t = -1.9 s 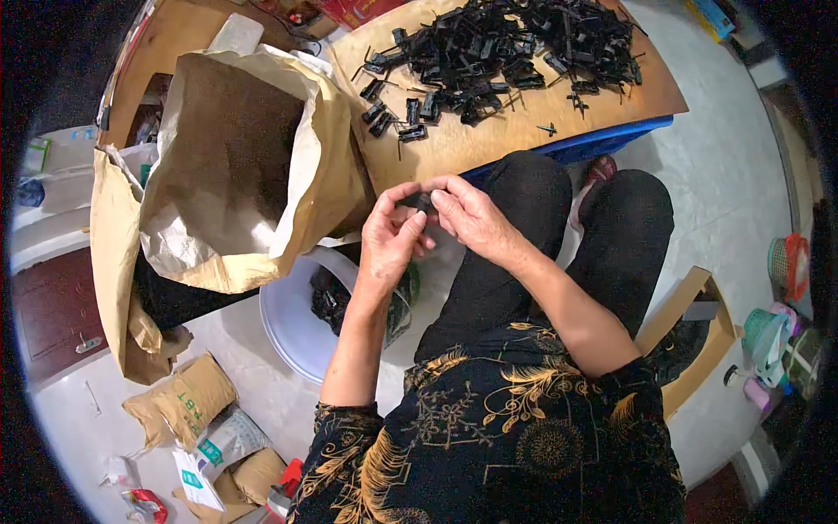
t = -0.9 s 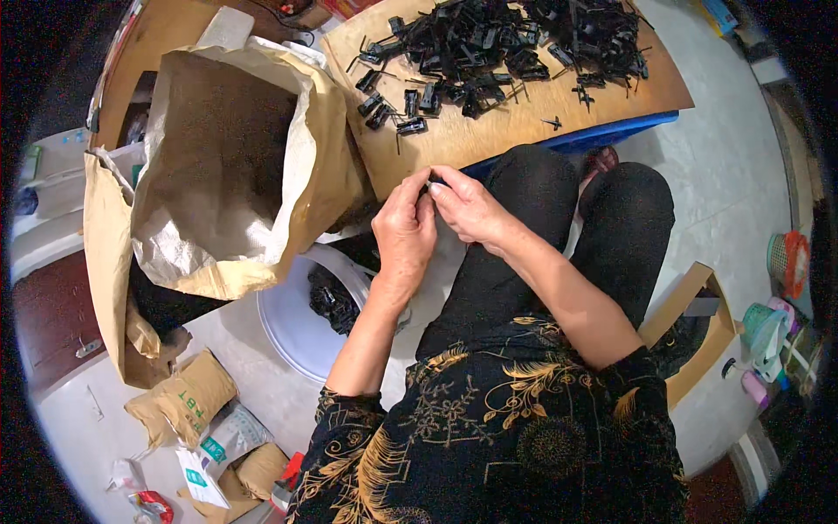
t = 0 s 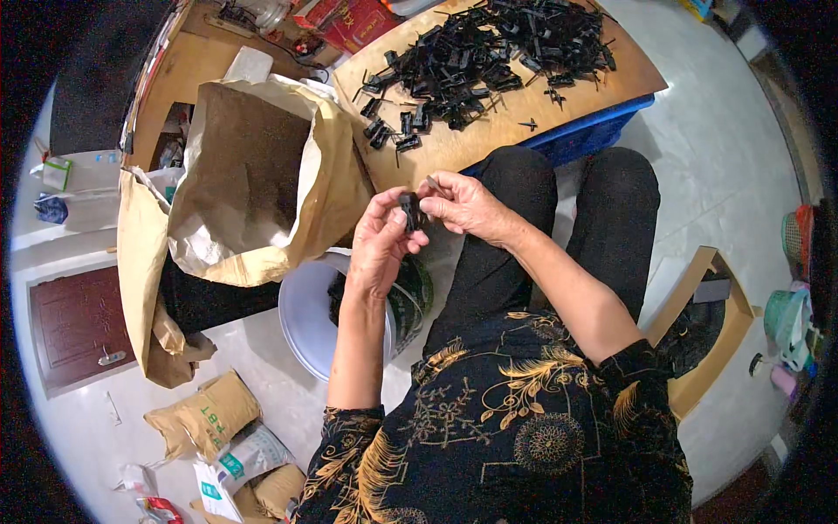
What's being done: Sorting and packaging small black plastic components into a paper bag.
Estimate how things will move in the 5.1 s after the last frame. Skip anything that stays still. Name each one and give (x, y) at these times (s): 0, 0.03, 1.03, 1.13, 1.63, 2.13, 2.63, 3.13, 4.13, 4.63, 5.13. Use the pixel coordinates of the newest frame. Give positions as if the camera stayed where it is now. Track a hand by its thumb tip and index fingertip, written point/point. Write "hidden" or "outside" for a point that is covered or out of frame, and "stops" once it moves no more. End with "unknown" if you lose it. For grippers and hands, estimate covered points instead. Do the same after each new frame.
small black plastic component: (409, 143) (409, 143) (409, 143) (409, 143) (409, 143) (407, 147) (416, 193) (417, 199) (421, 200) (416, 192) (416, 190)
left hand: (400, 210)/(401, 192) (402, 211)/(402, 193) (420, 213)/(412, 196) (420, 213)/(412, 196) (393, 170)/(396, 175) (403, 158)/(399, 149) (417, 208)/(402, 193) (417, 219)/(409, 199) (430, 215)/(421, 199) (418, 206)/(418, 188) (418, 204)/(417, 186)
right hand: (422, 201)/(419, 199) (421, 201)/(418, 200) (419, 204)/(422, 215) (420, 205)/(424, 214) (422, 193)/(423, 189) (422, 195)/(423, 188) (419, 195)/(422, 177) (421, 194)/(427, 199) (428, 183)/(429, 200) (428, 188)/(421, 190) (424, 196)/(417, 189)

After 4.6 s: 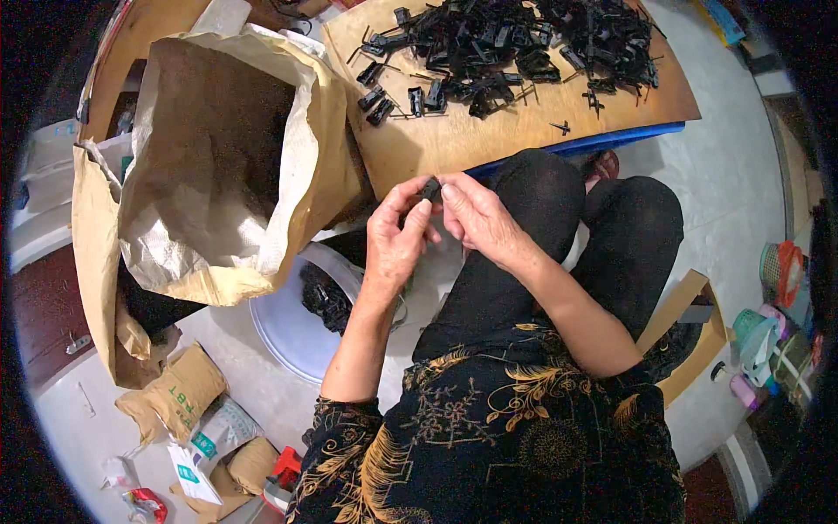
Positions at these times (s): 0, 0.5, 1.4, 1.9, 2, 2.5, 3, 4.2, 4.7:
small black plastic component: (431, 191) (430, 187) (418, 191) (442, 221) (440, 223) (423, 216) (415, 211) hidden hidden
small black plastic component: (416, 101) (416, 101) (416, 101) (416, 101) (416, 101) (416, 101) (416, 101) (416, 101) (411, 118)
small metal trimming blade: (437, 189) (432, 192) (443, 188) (458, 186) (457, 187) (433, 208) hidden (434, 195) (441, 184)
left hand: (429, 206)/(429, 183) (429, 203)/(429, 180) (408, 192)/(409, 163) (428, 212)/(435, 180) (432, 217)/(436, 185) (429, 223)/(422, 198) (427, 219)/(417, 203) (411, 146)/(413, 126) (414, 133)/(406, 130)
right hand: (446, 188)/(432, 185) (439, 196)/(427, 182) (438, 196)/(426, 195) (448, 207)/(442, 211) (447, 210)/(446, 215) (440, 208)/(439, 228) (429, 213)/(430, 215) (434, 200)/(429, 205) (434, 195)/(428, 197)

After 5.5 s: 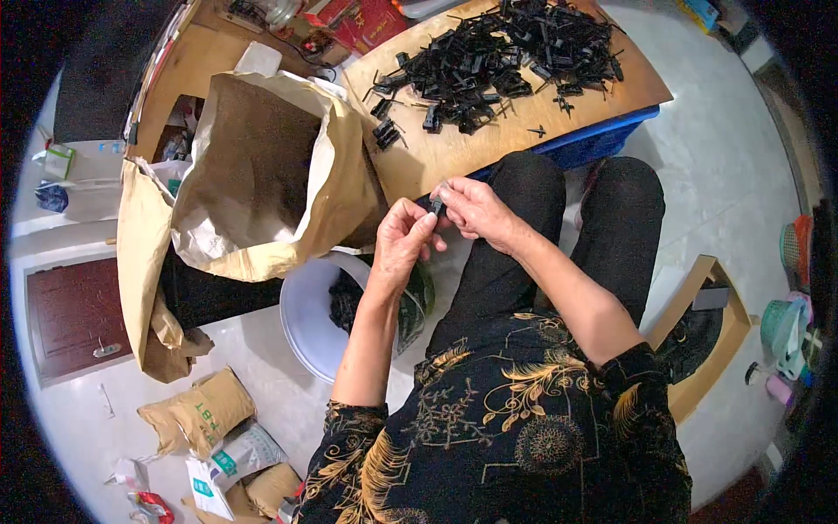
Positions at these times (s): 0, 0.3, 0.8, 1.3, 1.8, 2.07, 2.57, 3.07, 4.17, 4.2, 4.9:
small black plastic component: (435, 207) (435, 211) (433, 197) (433, 191) (402, 187) (405, 195) (435, 205) (424, 200) hidden hidden hidden
small black plastic component: (388, 138) (388, 138) (388, 138) (388, 138) (388, 138) (388, 138) (388, 138) (388, 138) (390, 137) (393, 136) (436, 187)
small metal trimming blade: (439, 193) (438, 195) (431, 203) (433, 201) (436, 193) (448, 183) (451, 185) (434, 200) (437, 196) (439, 195) (442, 174)
left hand: (434, 216)/(426, 222) (436, 217)/(429, 215) (431, 211)/(430, 192) (433, 207)/(429, 187) (409, 201)/(401, 178) (401, 198)/(399, 181) (442, 221)/(437, 189) (436, 212)/(429, 194) (388, 140)/(385, 136) (390, 135)/(384, 130) (426, 204)/(428, 205)
right hand: (443, 190)/(436, 202) (439, 195)/(434, 205) (437, 205)/(431, 195) (436, 203)/(434, 188) (431, 200)/(427, 188) (436, 196)/(433, 195) (438, 204)/(442, 208) (440, 202)/(440, 215) (437, 202)/(437, 196) (437, 201)/(437, 196) (451, 172)/(438, 182)

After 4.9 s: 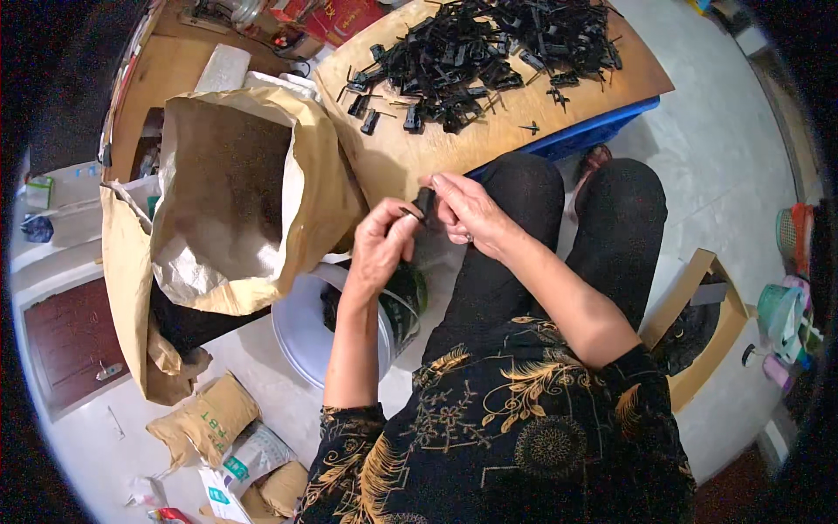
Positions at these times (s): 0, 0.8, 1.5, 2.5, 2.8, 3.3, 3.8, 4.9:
small black plastic component: (424, 203) (417, 220) (419, 204) (397, 216) (418, 225) (409, 219) (403, 224) hidden
small metal trimming blade: (429, 182) (422, 207) (420, 209) (435, 193) (434, 197) (419, 213) hidden (427, 210)
left hand: (414, 218)/(417, 217) (424, 232)/(412, 219) (424, 219)/(416, 197) (391, 217)/(388, 196) (413, 226)/(411, 199) (418, 232)/(407, 204) (421, 233)/(409, 214) (373, 131)/(356, 120)
right hand: (439, 180)/(425, 190) (425, 209)/(414, 209) (424, 211)/(417, 203) (425, 212)/(420, 211) (425, 214)/(422, 216) (424, 212)/(429, 233) (421, 225)/(422, 228) (421, 219)/(419, 218)

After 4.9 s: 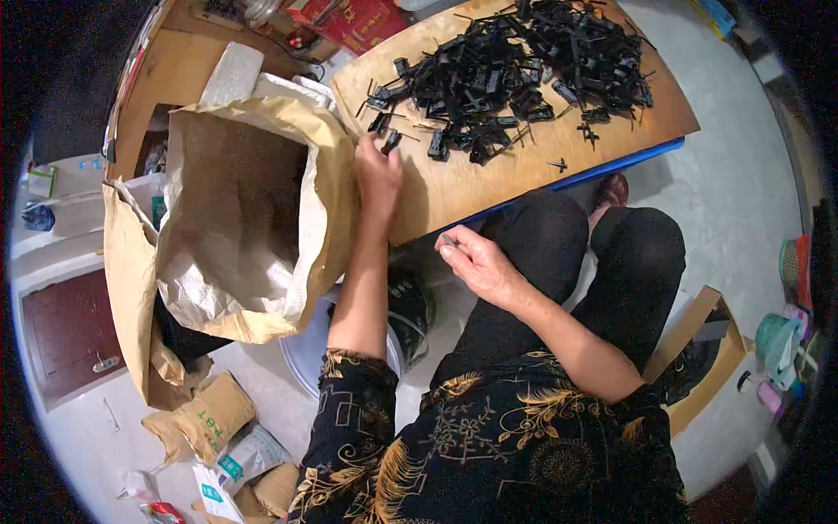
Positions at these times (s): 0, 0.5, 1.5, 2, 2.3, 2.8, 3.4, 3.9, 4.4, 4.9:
small black plastic component: (390, 141) (410, 188) (452, 283) (450, 284) (448, 287) (451, 261) (445, 263) (423, 263) (424, 256) (429, 249)
small metal trimming blade: (449, 241) (467, 219) (459, 240) (455, 242) (453, 248) (459, 228) (451, 234) (445, 239) hidden hidden
left hand: (394, 150)/(377, 136) (394, 192)/(392, 190) (435, 267)/(445, 247) (430, 267)/(434, 227) (431, 267)/(429, 223) (443, 277)/(406, 228) (448, 276)/(438, 234) (437, 269)/(428, 238) (444, 263)/(435, 242) (436, 252)/(425, 228)
right hand: (442, 250)/(440, 248) (455, 224)/(449, 235) (454, 256)/(452, 259) (450, 261)/(438, 258) (447, 266)/(434, 266) (446, 242)/(439, 230) (437, 259)/(440, 257) (448, 243)/(445, 248) (441, 257)/(445, 263) (438, 246)/(443, 255)

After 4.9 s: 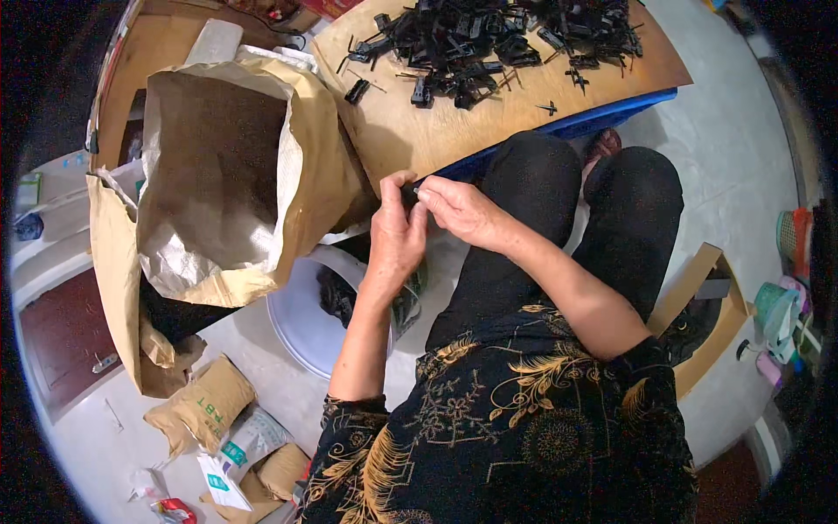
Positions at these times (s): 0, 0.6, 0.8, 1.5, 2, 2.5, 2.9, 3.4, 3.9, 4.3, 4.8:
small black plastic component: (410, 194) (426, 223) (429, 218) (419, 197) (423, 189) (431, 170) hidden hidden hidden hidden hidden
small black plastic component: (356, 92) (356, 92) (356, 92) (356, 92) (356, 92) (356, 92) (355, 87) (388, 134) (431, 209) (435, 216) (427, 219)
small metal trimming blade: hidden (438, 191) (447, 188) (434, 191) (427, 192) (434, 186) (439, 181) (436, 170) (431, 182) (429, 186) (428, 189)
left hand: (419, 201)/(407, 177) (416, 227)/(428, 175) (432, 225)/(429, 172) (423, 209)/(416, 178) (428, 202)/(422, 174) (431, 177)/(431, 160) (362, 79)/(356, 81) (391, 130)/(389, 133) (419, 223)/(430, 224) (427, 234)/(433, 233) (431, 224)/(414, 208)
right hand: (421, 195)/(427, 204) (440, 208)/(425, 216) (439, 207)/(432, 217) (431, 197)/(417, 192) (431, 192)/(419, 194) (443, 182)/(433, 176) (439, 185)/(430, 184) (440, 177)/(427, 178) (439, 177)/(425, 192) (426, 197)/(434, 211) (425, 202)/(426, 209)

